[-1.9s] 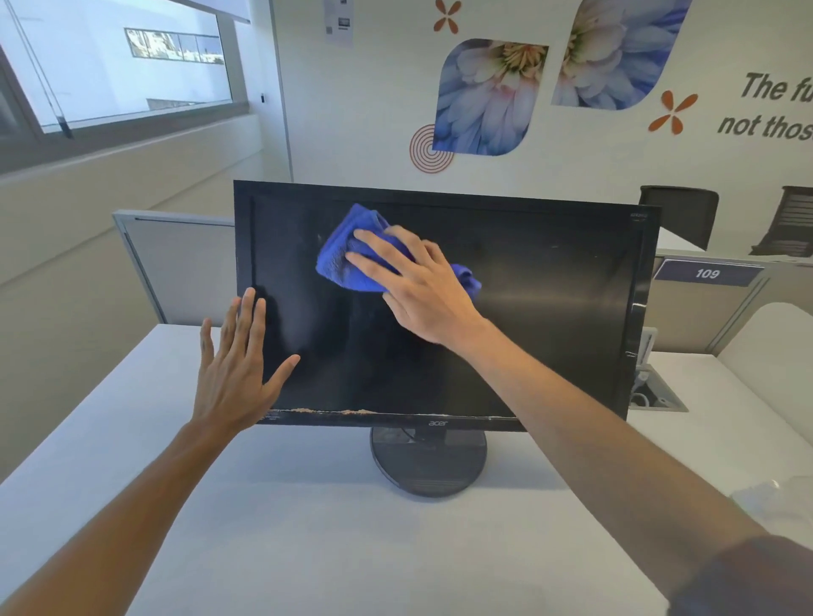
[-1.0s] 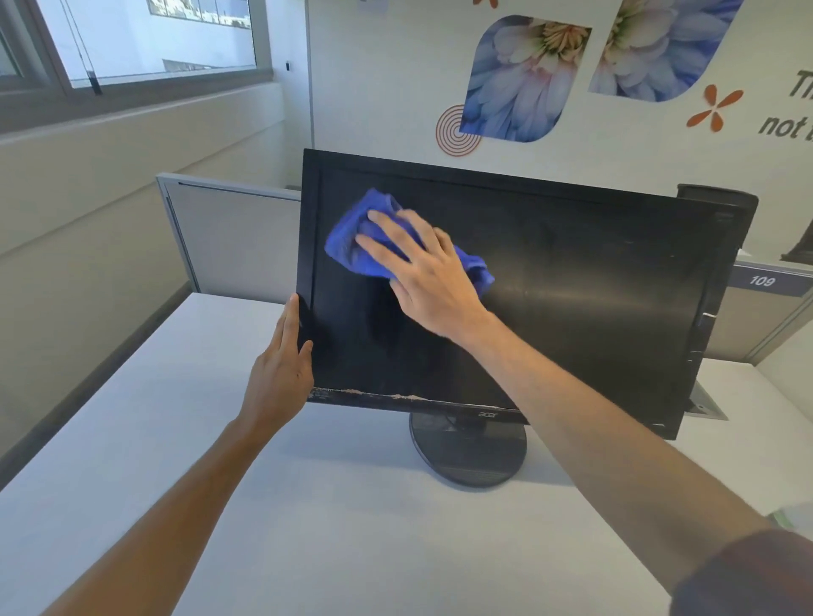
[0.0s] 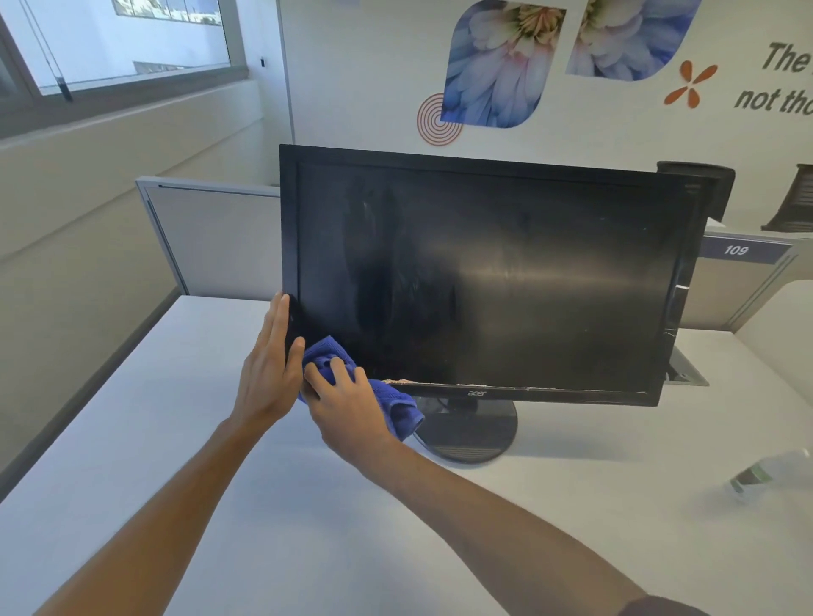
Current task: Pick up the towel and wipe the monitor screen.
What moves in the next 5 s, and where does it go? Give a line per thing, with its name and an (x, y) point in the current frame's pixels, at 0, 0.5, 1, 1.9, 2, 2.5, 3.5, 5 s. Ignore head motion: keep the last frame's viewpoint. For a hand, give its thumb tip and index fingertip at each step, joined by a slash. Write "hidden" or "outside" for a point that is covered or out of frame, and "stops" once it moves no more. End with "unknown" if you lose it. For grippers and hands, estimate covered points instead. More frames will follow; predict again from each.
blue microfiber towel: (360, 386) (388, 395) (459, 406) (570, 431) (585, 433) (637, 439) (716, 250) (648, 442)
left hand: (298, 336)/(282, 297) (284, 376)/(287, 309) (291, 378)/(290, 311) (391, 369)/(377, 310) (401, 375)/(390, 316) (436, 379)/(431, 320) (561, 232)/(581, 162) (560, 249)/(555, 184)
right hand: (327, 416)/(315, 384) (361, 421)/(360, 391) (428, 434)/(430, 402) (533, 418)/(536, 387) (546, 412)/(548, 383) (603, 413)/(604, 388) (704, 230)/(714, 190) (643, 411)/(651, 386)

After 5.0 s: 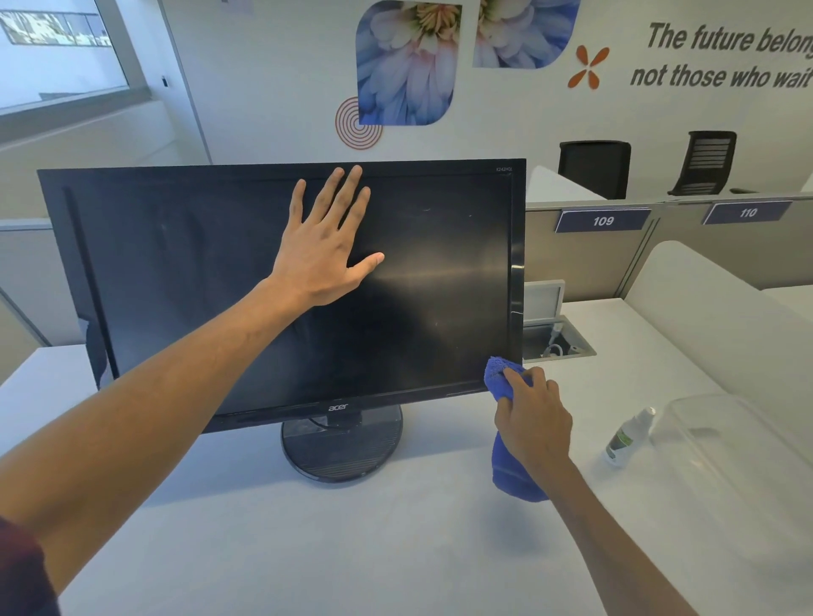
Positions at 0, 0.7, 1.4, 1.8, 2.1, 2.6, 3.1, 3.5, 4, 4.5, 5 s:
blue microfiber towel: (513, 427) (509, 424) (515, 427) (436, 445) (377, 456) (271, 470) (173, 476) (156, 486) (168, 470) (163, 484) (150, 426)
left hand: (379, 248)/(363, 182) (354, 270)/(335, 203) (283, 315)/(256, 251) (171, 359)/(126, 298) (127, 389)/(104, 329) (102, 427)/(110, 355) (89, 449)/(99, 375) (104, 453)/(86, 376) (89, 462)/(85, 375) (101, 456)/(93, 372) (72, 461)/(60, 372)
right hand: (506, 396)/(514, 369) (504, 396)/(512, 373) (507, 395)/(518, 372) (422, 422)/(437, 399) (358, 441)/(368, 416) (240, 454)/(248, 438) (123, 444)/(139, 425) (114, 448)/(132, 412) (140, 412)/(147, 395) (116, 444)/(130, 415) (117, 396)/(117, 371)

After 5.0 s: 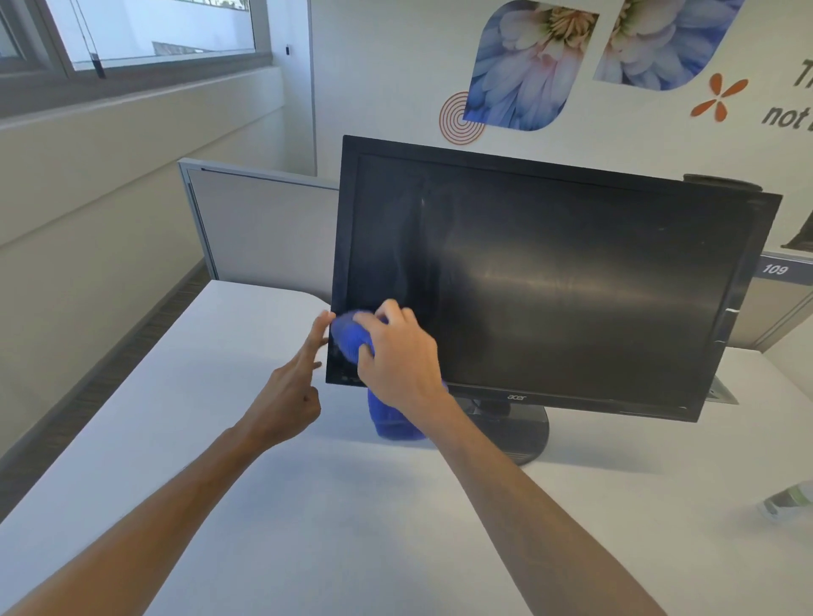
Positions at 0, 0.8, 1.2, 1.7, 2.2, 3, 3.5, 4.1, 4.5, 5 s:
blue microfiber towel: (384, 376) (380, 201) (370, 284) (372, 385) (418, 407) (557, 427) (656, 451) (634, 441) (694, 460) (792, 275)
left hand: (307, 390)/(326, 311) (320, 386)/(329, 330) (304, 391)/(331, 339) (324, 341)/(325, 290) (331, 366)/(335, 308) (411, 430)/(423, 365) (456, 446)/(461, 384) (463, 449)/(470, 382) (455, 449)/(465, 383) (464, 407)/(452, 348)
right hand: (364, 343)/(360, 320) (357, 214)/(352, 155) (348, 299)/(339, 252) (353, 416)/(335, 374) (404, 443)/(393, 404) (544, 457)/(533, 413) (647, 483)/(638, 440) (620, 464)/(607, 417) (677, 474)/(671, 426) (797, 261)/outside

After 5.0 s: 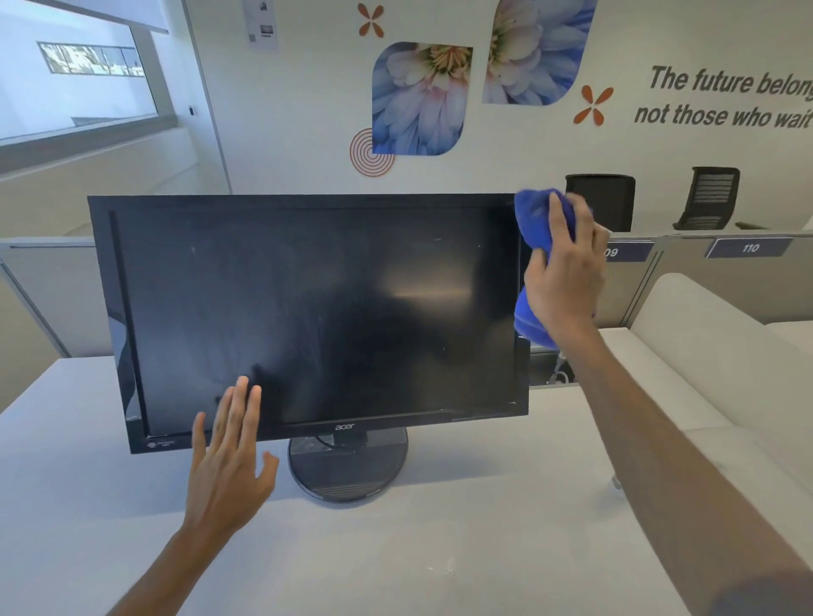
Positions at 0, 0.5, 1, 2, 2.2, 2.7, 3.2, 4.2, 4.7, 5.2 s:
blue microfiber towel: (544, 264) (537, 299) (530, 432) (467, 251) (420, 254) (242, 259) (172, 254) (210, 344) (188, 319) (181, 501)
left hand: (273, 451)/(256, 391) (204, 427)/(155, 380) (200, 445)/(156, 386) (169, 419)/(122, 354) (167, 421)/(118, 356) (163, 421)/(105, 356) (154, 423)/(98, 358) (136, 432)/(94, 364) (118, 449)/(86, 376) (121, 435)/(118, 394)
right hand: (543, 250)/(559, 201) (522, 296)/(520, 254) (517, 435)/(518, 388) (453, 228)/(468, 189) (400, 235)/(408, 191) (205, 256)/(199, 208) (151, 283)/(125, 226) (201, 366)/(165, 332) (170, 323)/(141, 283) (135, 470)/(151, 429)

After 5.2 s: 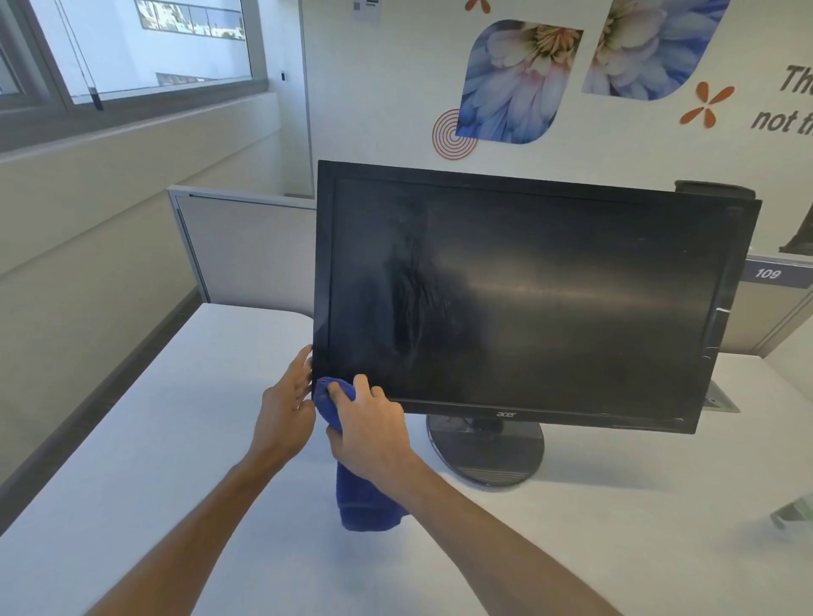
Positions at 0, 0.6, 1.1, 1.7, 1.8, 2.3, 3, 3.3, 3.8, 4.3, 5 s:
blue microfiber towel: (362, 457) (400, 442) (366, 457) (367, 450) (372, 438) (362, 440) (363, 442) (360, 438) (362, 432) (367, 414) (495, 439)
left hand: (313, 387)/(309, 348) (300, 415)/(308, 350) (308, 407)/(310, 347) (298, 391)/(307, 348) (296, 391)/(306, 347) (296, 398)/(308, 348) (301, 408)/(306, 350) (301, 405)/(307, 348) (297, 405)/(307, 347) (306, 396)/(309, 351) (339, 414)/(323, 342)
right hand: (325, 422)/(334, 385) (370, 385)/(361, 365) (318, 415)/(334, 382) (334, 397)/(324, 383) (341, 384)/(332, 372) (335, 401)/(334, 370) (335, 389)/(324, 380) (333, 398)/(333, 375) (342, 381)/(337, 362) (346, 442)/(320, 403) (497, 464)/(479, 418)

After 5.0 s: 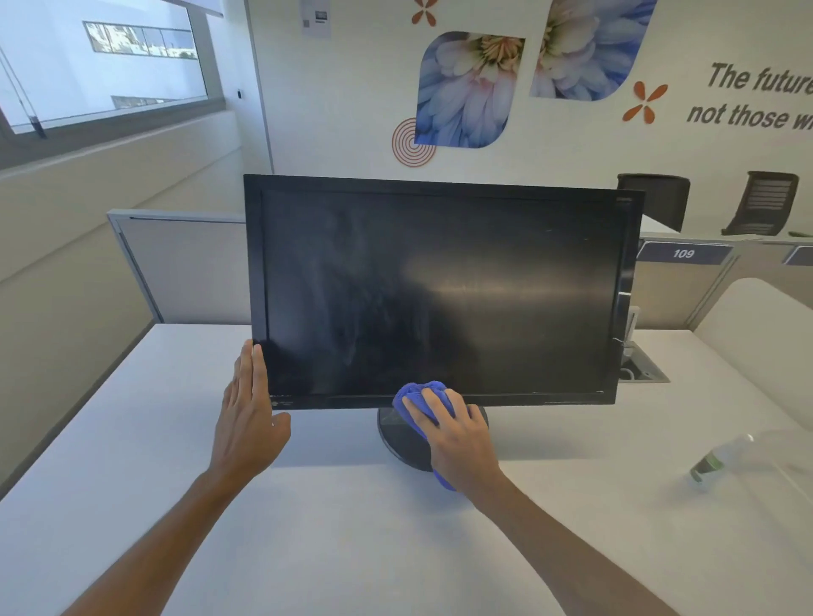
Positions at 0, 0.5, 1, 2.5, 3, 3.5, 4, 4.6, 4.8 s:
blue microfiber towel: (434, 425) (551, 444) (616, 451) (608, 452) (571, 438) (588, 451) (624, 445) (544, 451) (500, 450)
left hand: (282, 415)/(258, 347) (301, 413)/(268, 352) (298, 407)/(269, 349) (289, 415)/(264, 352) (289, 413)/(262, 351) (292, 414)/(263, 351) (290, 417)/(264, 353) (283, 421)/(263, 351) (274, 423)/(260, 351)
right hand: (438, 449)/(419, 407) (547, 452)/(541, 409) (608, 442)/(616, 408) (600, 419)/(613, 394) (588, 399)/(585, 379) (586, 414)/(590, 392) (610, 424)/(615, 393) (535, 410)/(545, 388) (490, 419)/(496, 395)

